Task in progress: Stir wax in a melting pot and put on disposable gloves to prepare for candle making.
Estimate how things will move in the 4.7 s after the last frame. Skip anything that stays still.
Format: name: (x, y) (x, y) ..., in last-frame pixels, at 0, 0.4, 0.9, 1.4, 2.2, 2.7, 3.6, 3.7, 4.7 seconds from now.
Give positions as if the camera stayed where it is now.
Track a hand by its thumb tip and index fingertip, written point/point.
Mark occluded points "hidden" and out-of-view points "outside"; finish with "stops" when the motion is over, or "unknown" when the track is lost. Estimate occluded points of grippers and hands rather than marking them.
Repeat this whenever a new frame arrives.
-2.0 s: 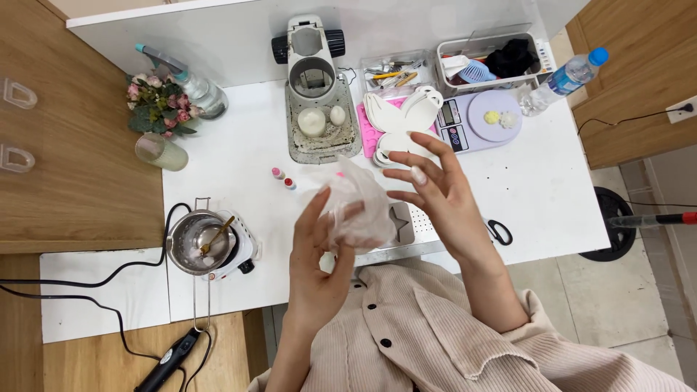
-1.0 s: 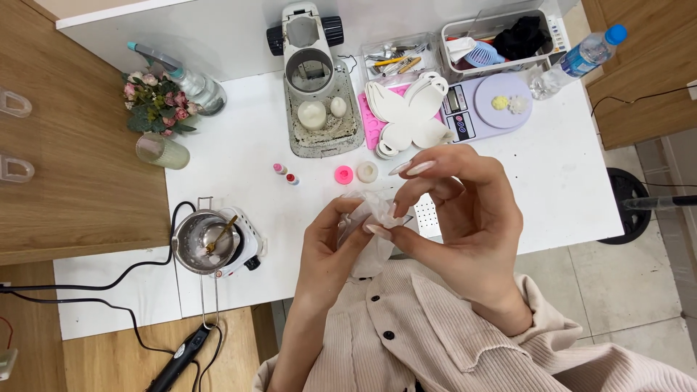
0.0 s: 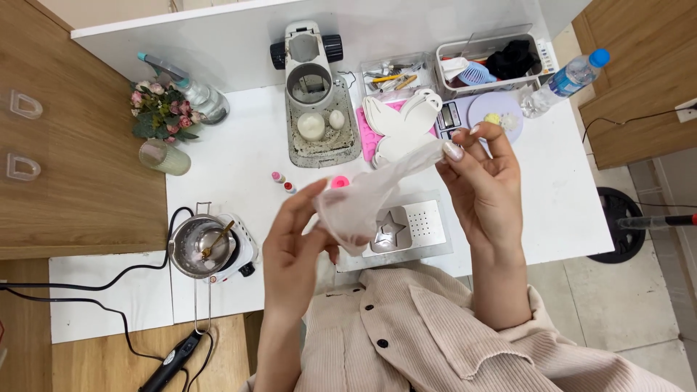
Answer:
translucent disposable glove: (365, 201) (339, 180) (367, 178) (385, 156) (433, 127) (416, 136) (400, 144) (413, 144) (390, 137)
left hand: (319, 223)/(318, 183) (349, 188)/(338, 186) (361, 167)/(352, 168) (381, 162)/(378, 160) (432, 212)/(417, 195) (405, 193)/(395, 187) (404, 192)/(398, 185) (404, 190)/(398, 183) (393, 174)/(387, 169)
right hand: (454, 154)/(475, 131) (395, 228)/(377, 223) (400, 190)/(390, 174) (386, 182)/(386, 166) (464, 140)/(426, 128) (413, 184)/(404, 162) (416, 174)/(402, 164) (432, 169)/(420, 155) (410, 169)/(384, 160)

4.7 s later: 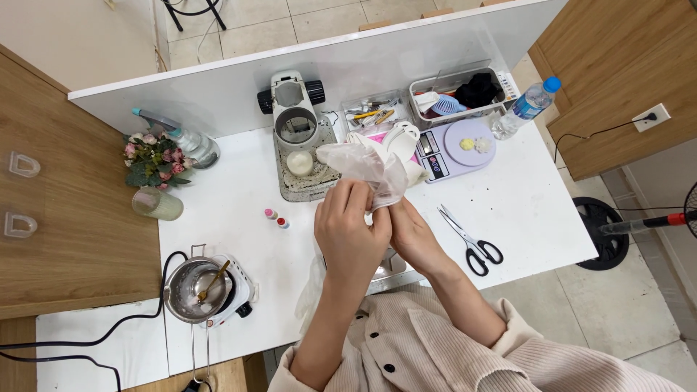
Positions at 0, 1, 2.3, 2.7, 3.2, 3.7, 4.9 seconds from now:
translucent disposable glove: (370, 169) (405, 199) (407, 193) (416, 179) (408, 145) (419, 156) (408, 171)
left hand: (376, 202)/(370, 198) (388, 188)/(324, 143) (350, 183)/(335, 144) (352, 198)/(316, 174) (390, 185)/(383, 170) (419, 201)/(421, 202) (353, 157)/(364, 156)
right hand: (392, 196)/(368, 191) (423, 185)/(397, 181) (453, 182)/(408, 155) (466, 174)/(413, 149) (435, 157)/(409, 145) (465, 154)/(416, 132) (457, 154)/(395, 139)

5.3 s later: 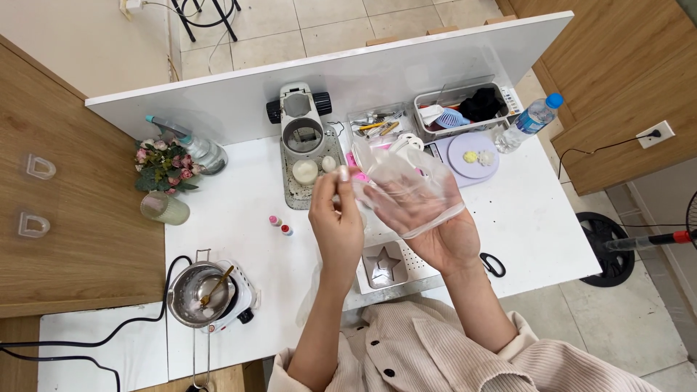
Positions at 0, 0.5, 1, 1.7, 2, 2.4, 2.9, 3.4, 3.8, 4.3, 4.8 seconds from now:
translucent disposable glove: (407, 188) (404, 195) (404, 195) (412, 198) (411, 198) (418, 205) (406, 155) (423, 138) (443, 130) (439, 129) (435, 142)
left hand: (345, 174)/(352, 170) (362, 156)/(360, 165) (355, 160)/(356, 162) (357, 165)/(360, 169) (356, 164)/(356, 167) (368, 171)/(343, 154) (420, 213)/(419, 184) (417, 154)/(407, 145) (400, 171)/(398, 157) (409, 189)/(411, 170) (410, 167)/(407, 159)
right hand: (453, 172)/(395, 165) (449, 174)/(384, 174) (445, 179)/(387, 181) (456, 185)/(399, 173) (456, 186)/(398, 174) (467, 192)/(406, 168) (439, 165)/(400, 149) (432, 150)/(422, 129) (468, 135)/(457, 102) (456, 132)/(444, 106) (416, 153)/(427, 124)

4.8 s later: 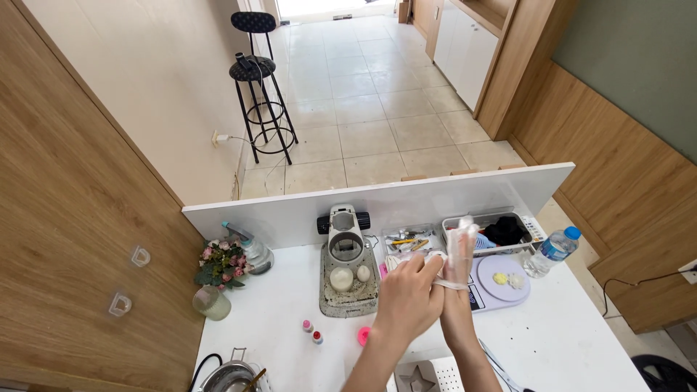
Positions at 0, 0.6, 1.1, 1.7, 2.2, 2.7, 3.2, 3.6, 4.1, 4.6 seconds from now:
translucent disposable glove: (457, 256) (426, 279) (421, 266) (447, 262) (463, 264) (434, 284) (443, 295) (438, 291) (436, 290) (448, 289)
left hand: (435, 277)/(432, 270) (437, 313)/(434, 309) (434, 325)/(431, 324) (423, 302)/(416, 291) (442, 328)/(430, 300) (415, 335)/(419, 327) (433, 360)/(430, 333) (427, 348)/(426, 329) (423, 341)/(420, 339) (425, 333)/(416, 330)
right hand: (441, 264)/(450, 239) (423, 282)/(420, 265) (435, 241)/(428, 225) (464, 247)/(479, 214) (497, 240)/(482, 201) (439, 251)/(432, 219) (449, 257)/(441, 230) (441, 255)/(430, 233) (440, 256)/(425, 244) (482, 263)/(472, 234)

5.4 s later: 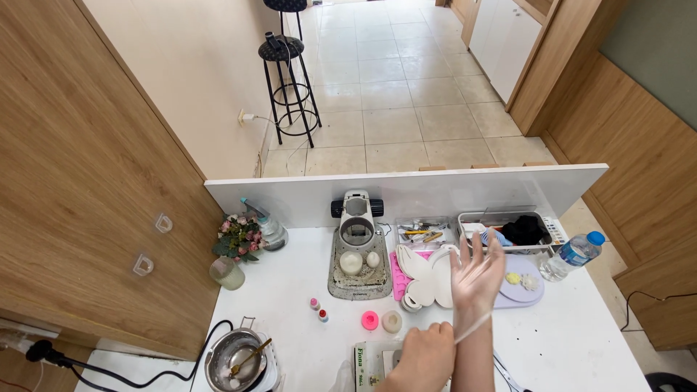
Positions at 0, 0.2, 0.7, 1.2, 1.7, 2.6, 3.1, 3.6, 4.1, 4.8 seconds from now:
translucent disposable glove: (475, 281) (468, 274) (441, 269) (435, 273) (446, 278) (452, 277) (450, 278) (446, 285) (463, 280) (434, 309)
translucent disposable glove: hidden (340, 385) (340, 385) (340, 385) (340, 385) (340, 385) (340, 385) (340, 385) (340, 385) (327, 353)
left hand: (445, 346)/(442, 338) (436, 325)/(432, 314) (449, 311)/(425, 300) (444, 332)/(449, 319) (445, 350)/(432, 332) outside outside outside outside/(307, 378) (330, 359)/(332, 352)
right hand: (504, 243)/(499, 226) (468, 233)/(493, 220) (425, 235)/(453, 220) (401, 259)/(422, 221) (492, 244)/(436, 212) (491, 239)/(452, 212) (486, 236)/(447, 211) (479, 244)/(439, 222) (486, 237)/(446, 220) (393, 281)/(381, 277)

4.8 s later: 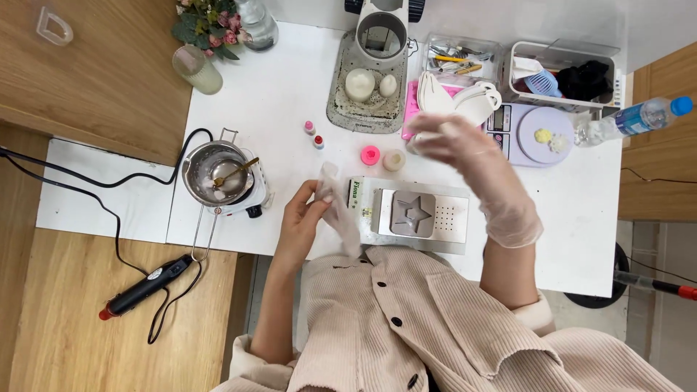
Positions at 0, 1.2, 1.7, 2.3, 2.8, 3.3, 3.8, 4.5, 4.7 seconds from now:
translucent disposable glove: (485, 174) (460, 199) (460, 211) (446, 212) (424, 206) (453, 228) (438, 229) (457, 221) (461, 223)
translucent disposable glove: (339, 209) (403, 170) (401, 191) (382, 169) (389, 160) (374, 190) (396, 183) (418, 167) (430, 160)
left hand: (328, 199)/(331, 192) (392, 190)/(380, 173) (377, 185)/(378, 170) (357, 170)/(358, 151) (368, 172)/(357, 170) (368, 210)/(358, 226) (372, 198)/(353, 205) (372, 184)/(365, 155) (390, 183)/(394, 170)
right hand: (441, 127)/(418, 118) (393, 171)/(408, 173) (402, 199)/(401, 183) (386, 196)/(392, 169) (383, 178)/(392, 157) (395, 204)/(417, 179) (401, 187)/(419, 181) (426, 166)/(422, 169) (441, 163)/(426, 158)

